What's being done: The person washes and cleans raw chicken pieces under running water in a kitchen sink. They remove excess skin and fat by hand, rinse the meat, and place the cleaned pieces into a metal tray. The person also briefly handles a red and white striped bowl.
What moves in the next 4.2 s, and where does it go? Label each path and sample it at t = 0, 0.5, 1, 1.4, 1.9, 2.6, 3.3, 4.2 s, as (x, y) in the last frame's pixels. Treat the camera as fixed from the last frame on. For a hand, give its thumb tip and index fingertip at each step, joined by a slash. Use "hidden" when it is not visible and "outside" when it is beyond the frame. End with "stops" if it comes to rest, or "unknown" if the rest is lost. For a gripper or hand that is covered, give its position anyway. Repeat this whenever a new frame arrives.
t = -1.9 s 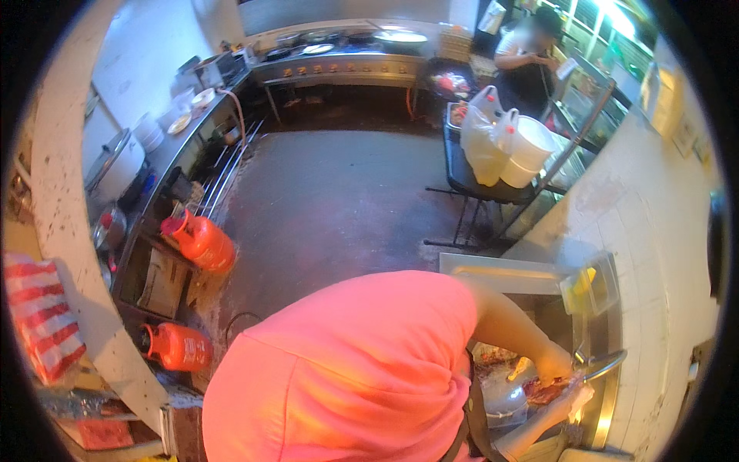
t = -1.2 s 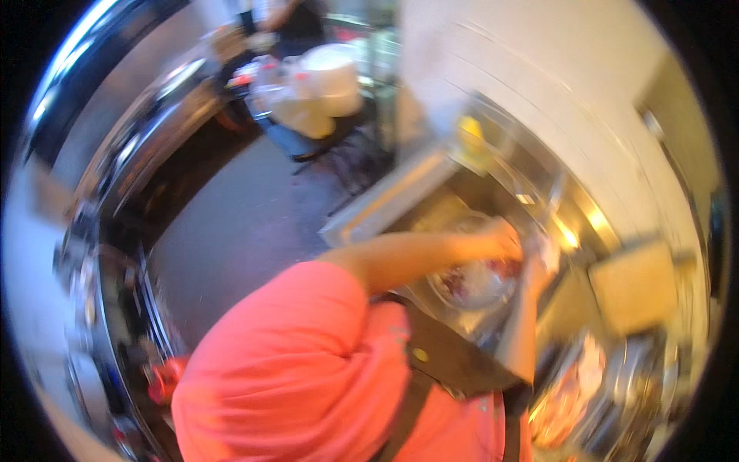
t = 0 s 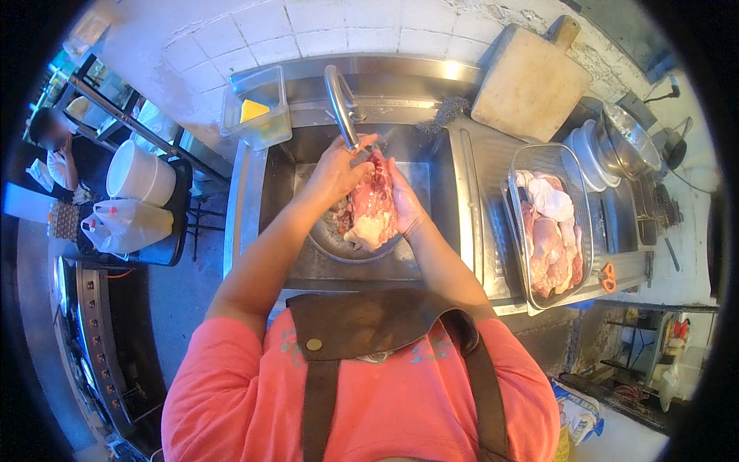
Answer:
raw chicken thigh piece: (373, 206) (371, 204) (374, 193) (373, 187) (370, 189) (374, 173) stops
left hand: (367, 164)/(373, 136) (364, 183)/(365, 172) (367, 175)/(368, 158) (360, 168)/(367, 147) (359, 166)/(361, 153) (361, 156)/(359, 156) (363, 160)/(364, 156) (376, 178)/(375, 163)
right hand: (394, 156)/(357, 167) (385, 152)/(357, 164) (383, 141)/(356, 152) (383, 141)/(357, 155) (382, 136)/(353, 151) (388, 149)/(368, 142) (378, 147)/(367, 143) (380, 139)/(370, 139)

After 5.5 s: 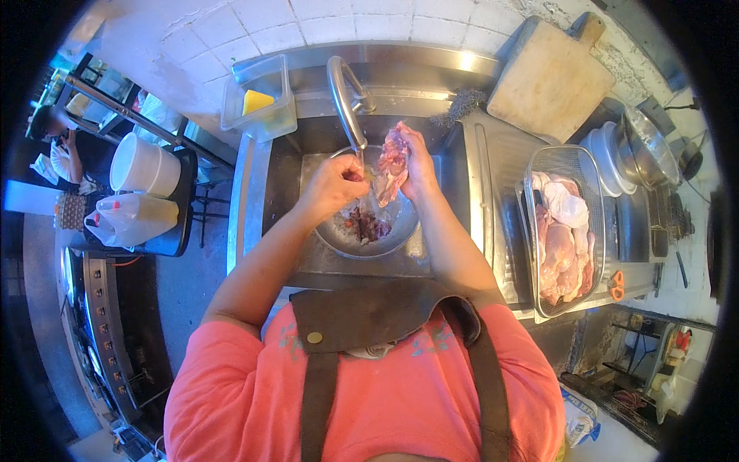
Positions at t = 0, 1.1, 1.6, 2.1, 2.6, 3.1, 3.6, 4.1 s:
raw chicken thigh piece: (393, 164) (387, 161) (388, 142) (383, 144) (386, 166) (383, 162) (387, 167) (366, 172)
left hand: (368, 181)/(362, 177) (368, 164)/(369, 167) (379, 166)/(381, 164) (377, 168)/(377, 172) (368, 168)/(369, 161) (374, 165)/(376, 168) (374, 167)/(368, 152) (367, 128)/(371, 127)
right hand: (403, 131)/(397, 128) (394, 128)/(392, 127) (388, 128)/(393, 127) (388, 128)/(397, 124) (402, 136)/(388, 134) (383, 136)/(386, 135) (404, 139)/(388, 138) (364, 157)/(362, 144)

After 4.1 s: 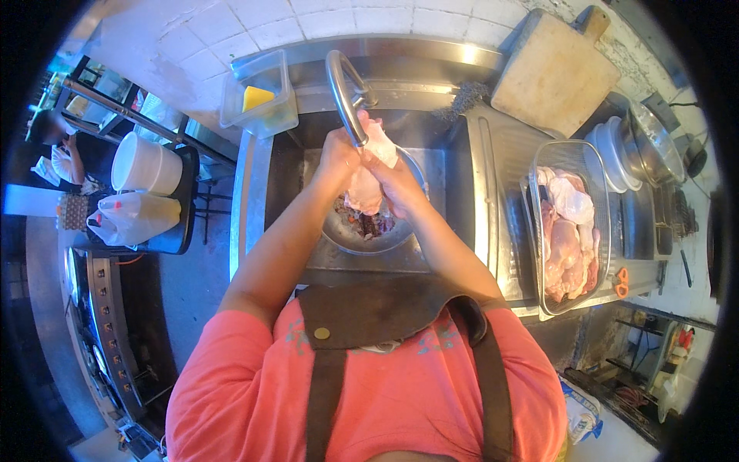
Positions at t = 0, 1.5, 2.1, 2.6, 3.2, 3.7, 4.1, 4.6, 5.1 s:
left hand: (369, 122)/(373, 122) (365, 152)/(368, 145) (356, 142)/(348, 134) (370, 146)/(374, 152) (371, 153)/(373, 140) (358, 150)/(357, 135) (366, 162)/(369, 149) (361, 153)/(355, 155) (363, 162)/(364, 153)
right hand: (366, 153)/(364, 139) (383, 162)/(386, 156) (388, 162)/(390, 155) (388, 156)/(386, 152) (385, 158)/(383, 148) (380, 156)/(379, 149) (378, 160)/(378, 148) (378, 162)/(377, 153) (384, 158)/(381, 149)

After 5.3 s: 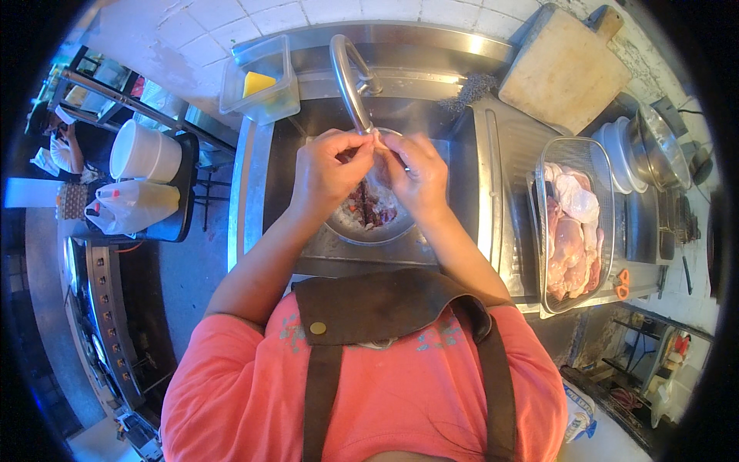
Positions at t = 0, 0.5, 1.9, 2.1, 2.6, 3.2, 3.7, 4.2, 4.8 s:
left hand: (369, 150)/(368, 139) (354, 146)/(355, 144) (375, 151)/(375, 142) (374, 153)/(376, 145) (367, 154)/(371, 148) (366, 151)/(365, 144) (358, 150)/(360, 141) stops
right hand: (387, 150)/(386, 141) (390, 148)/(392, 131) (388, 149)/(389, 140) (385, 149)/(387, 135) (381, 147)/(378, 142) (384, 145)/(378, 138) (379, 151)/(376, 145) (375, 156)/(374, 150) (376, 157)/(375, 151)

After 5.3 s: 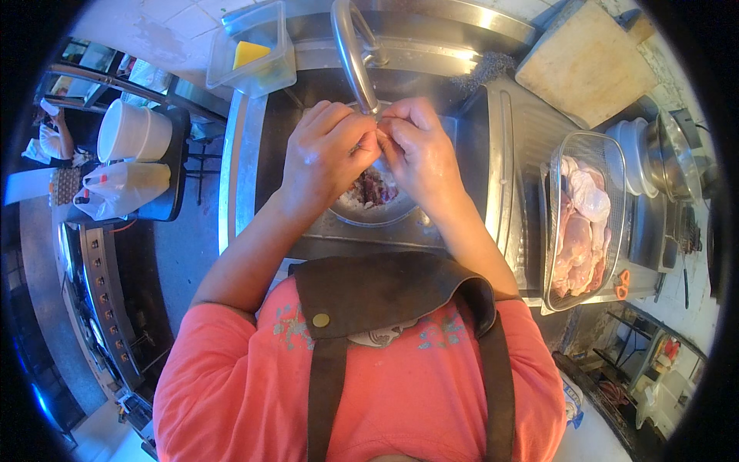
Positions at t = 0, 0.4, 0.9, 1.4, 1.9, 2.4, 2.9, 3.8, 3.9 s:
raw chicken thigh piece: (381, 143) (381, 147) (384, 149) (384, 150) (388, 148) (388, 148) stops
left hand: (362, 134)/(369, 127) (362, 134)/(367, 124) (355, 133)/(356, 125) (359, 134)/(365, 127) (345, 136)/(347, 131) (360, 131)/(364, 124) (361, 133)/(361, 124) stops

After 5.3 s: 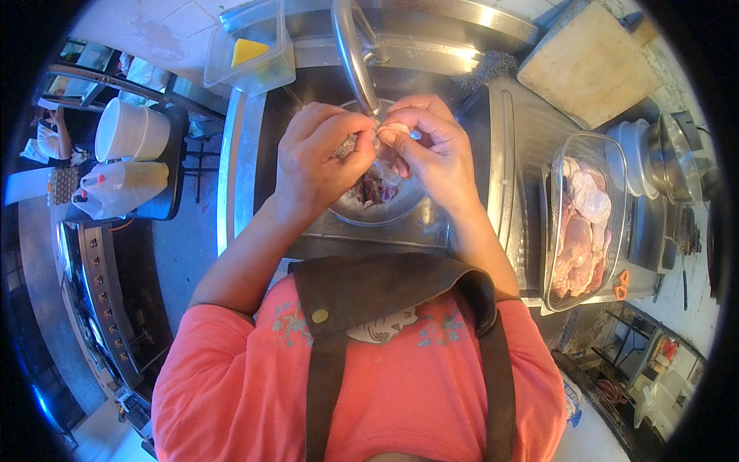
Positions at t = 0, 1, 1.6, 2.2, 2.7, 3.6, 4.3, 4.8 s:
raw chicken thigh piece: (391, 148) (395, 147) (363, 133) (367, 141) (372, 152) (370, 148) (368, 151) (379, 154)
left hand: (364, 137)/(364, 127) (379, 137)/(376, 135) (355, 114)/(360, 113) (362, 127)/(367, 120) (359, 123)/(367, 127) (362, 120)/(365, 130) (365, 125)/(367, 129) (353, 111)/(373, 117)
right hand: (387, 134)/(386, 131) (397, 118)/(385, 115) (383, 129)/(390, 115) (378, 137)/(382, 129) (392, 135)/(384, 126) (414, 122)/(417, 113) (404, 127)/(401, 117) (388, 140)/(380, 129)

